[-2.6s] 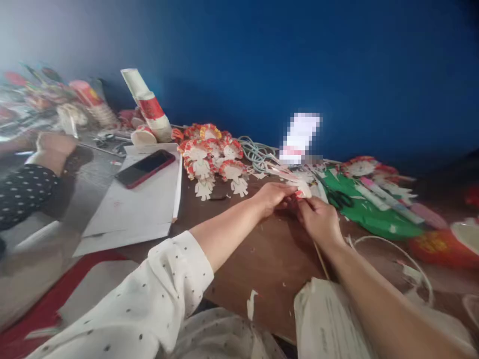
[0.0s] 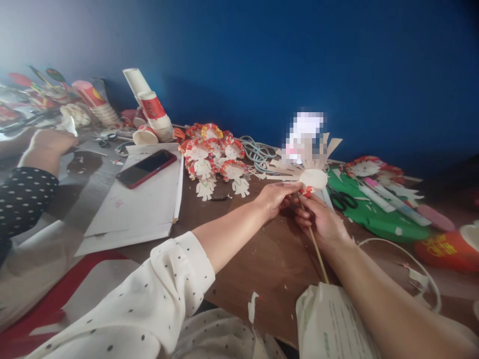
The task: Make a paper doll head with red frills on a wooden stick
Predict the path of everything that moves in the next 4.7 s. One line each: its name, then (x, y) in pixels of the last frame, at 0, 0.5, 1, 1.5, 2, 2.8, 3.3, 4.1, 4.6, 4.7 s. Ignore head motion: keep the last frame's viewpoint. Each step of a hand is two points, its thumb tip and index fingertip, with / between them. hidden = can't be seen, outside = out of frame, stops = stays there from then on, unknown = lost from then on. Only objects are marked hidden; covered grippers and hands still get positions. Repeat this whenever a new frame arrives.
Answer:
red and white paper cup cut into strips: (313, 177) (317, 176) (327, 173) (327, 174) (328, 173) (324, 173) (318, 176) (318, 182) (328, 179) (331, 180)
thin wooden stick: (313, 237) (316, 237) (322, 236) (325, 237) (329, 239) (323, 236) (315, 237) stops
left hand: (306, 182)/(300, 189) (302, 174)/(300, 188) (291, 178)/(290, 183) (289, 178)/(290, 181) (290, 178)/(290, 183) (290, 180)/(291, 184) (287, 179)/(288, 183) (295, 183)/(295, 188) stops
right hand: (298, 196)/(298, 193) (303, 194)/(305, 193) (312, 192)/(314, 189) (312, 192)/(314, 191) (314, 192)/(319, 193) (310, 192)/(312, 190) (301, 195)/(304, 194) (296, 198)/(296, 194) (302, 198)/(303, 188) (302, 197)/(304, 188)

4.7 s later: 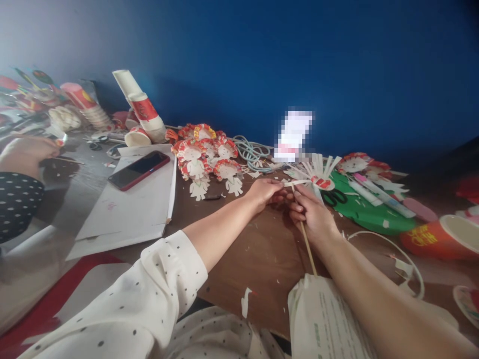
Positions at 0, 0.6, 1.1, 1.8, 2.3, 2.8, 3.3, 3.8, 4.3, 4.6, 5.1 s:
red and white paper cup cut into strips: (319, 177) (320, 183) (322, 183) (322, 183) (324, 180) (323, 182) (317, 183) (277, 177) (279, 181) (305, 168) (307, 167)
thin wooden stick: (305, 232) (305, 235) (304, 233) (305, 234) (306, 237) (307, 241) (307, 243) (309, 245) (308, 236) (306, 233) (304, 237)
left hand: (285, 184)/(285, 185) (287, 183)/(287, 185) (288, 183)/(288, 186) (294, 182)/(290, 188) (295, 184)/(288, 190) (292, 186)/(288, 190) (286, 188)/(286, 189) (291, 187)/(284, 190) unknown
right hand: (292, 194)/(294, 185) (289, 192)/(291, 185) (288, 193)/(288, 185) (290, 192)/(286, 186) (290, 194)/(285, 187) (288, 195)/(282, 188) (287, 199)/(281, 188) (288, 200)/(282, 186) (290, 195)/(284, 188) (289, 195)/(285, 189) (287, 196)/(285, 185)

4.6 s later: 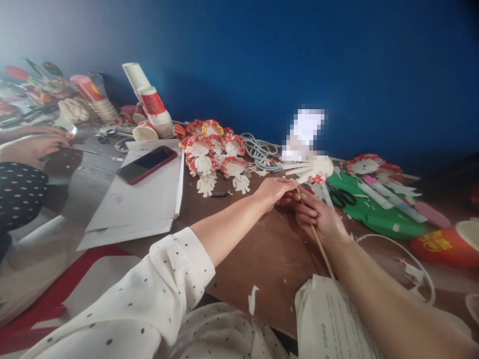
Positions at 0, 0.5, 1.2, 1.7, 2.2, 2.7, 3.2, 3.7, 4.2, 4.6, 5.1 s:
red and white paper cup cut into strips: (317, 168) (318, 167) (290, 175) (305, 175) (322, 176) (326, 176) (321, 176) (326, 175) (317, 172) (298, 183) (311, 177)
thin wooden stick: (316, 234) (312, 237) (310, 242) (306, 232) (309, 234) (309, 233) (309, 236) (310, 235) (307, 237) (315, 239) (312, 239)
right hand: (300, 195)/(295, 189) (297, 196)/(294, 184) (296, 197)/(290, 186) (296, 189)/(290, 186) (303, 182)/(300, 181) (304, 184)/(301, 181) (303, 184)/(298, 186) (303, 184)/(297, 188) (296, 191)/(292, 189) (300, 189)/(300, 194) (299, 191)/(297, 196)

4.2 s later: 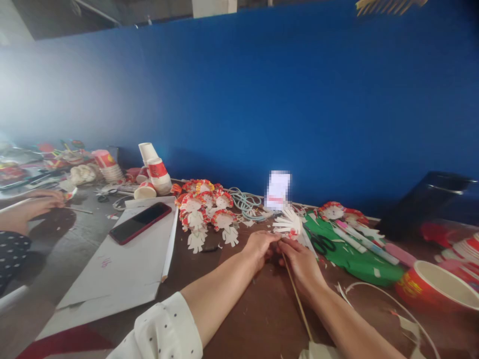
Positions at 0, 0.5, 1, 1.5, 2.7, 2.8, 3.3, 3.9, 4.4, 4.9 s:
red and white paper cup cut into strips: (292, 222) (279, 233) (289, 227) (281, 232) (283, 221) (284, 223) (274, 230) (281, 230) (287, 225) (286, 225)
thin wooden stick: (296, 292) (304, 293) (301, 294) (300, 295) (299, 290) (300, 292) (304, 295) (303, 299) (303, 296) (306, 292)

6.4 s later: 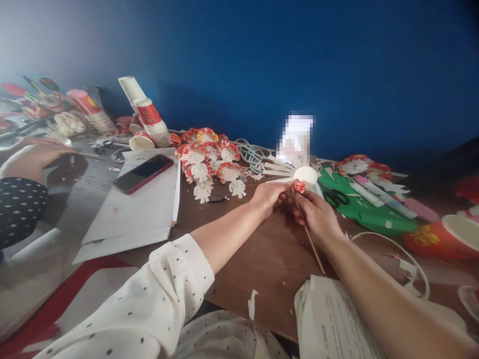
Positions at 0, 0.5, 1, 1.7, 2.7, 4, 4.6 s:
red and white paper cup cut into strips: (303, 176) (304, 177) (302, 178) (301, 178) (300, 178) (313, 182) (313, 182)
left hand: (296, 181)/(293, 189) (296, 183)/(293, 189) (295, 184)/(294, 189) (295, 183)/(294, 191) (276, 177)/(278, 178) (289, 184)/(290, 189) (292, 184)/(290, 188)
right hand: (292, 192)/(292, 196) (293, 195)/(292, 192) (293, 196)/(292, 192) (291, 195)/(291, 193) (297, 195)/(296, 188) stops

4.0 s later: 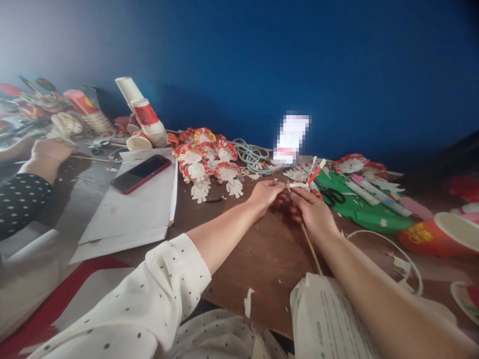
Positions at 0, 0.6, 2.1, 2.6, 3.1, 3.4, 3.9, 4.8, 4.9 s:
thin wooden stick: (306, 233) (308, 230) (310, 247) (304, 243) (304, 243) (304, 242) (303, 241) (310, 238) (309, 237)

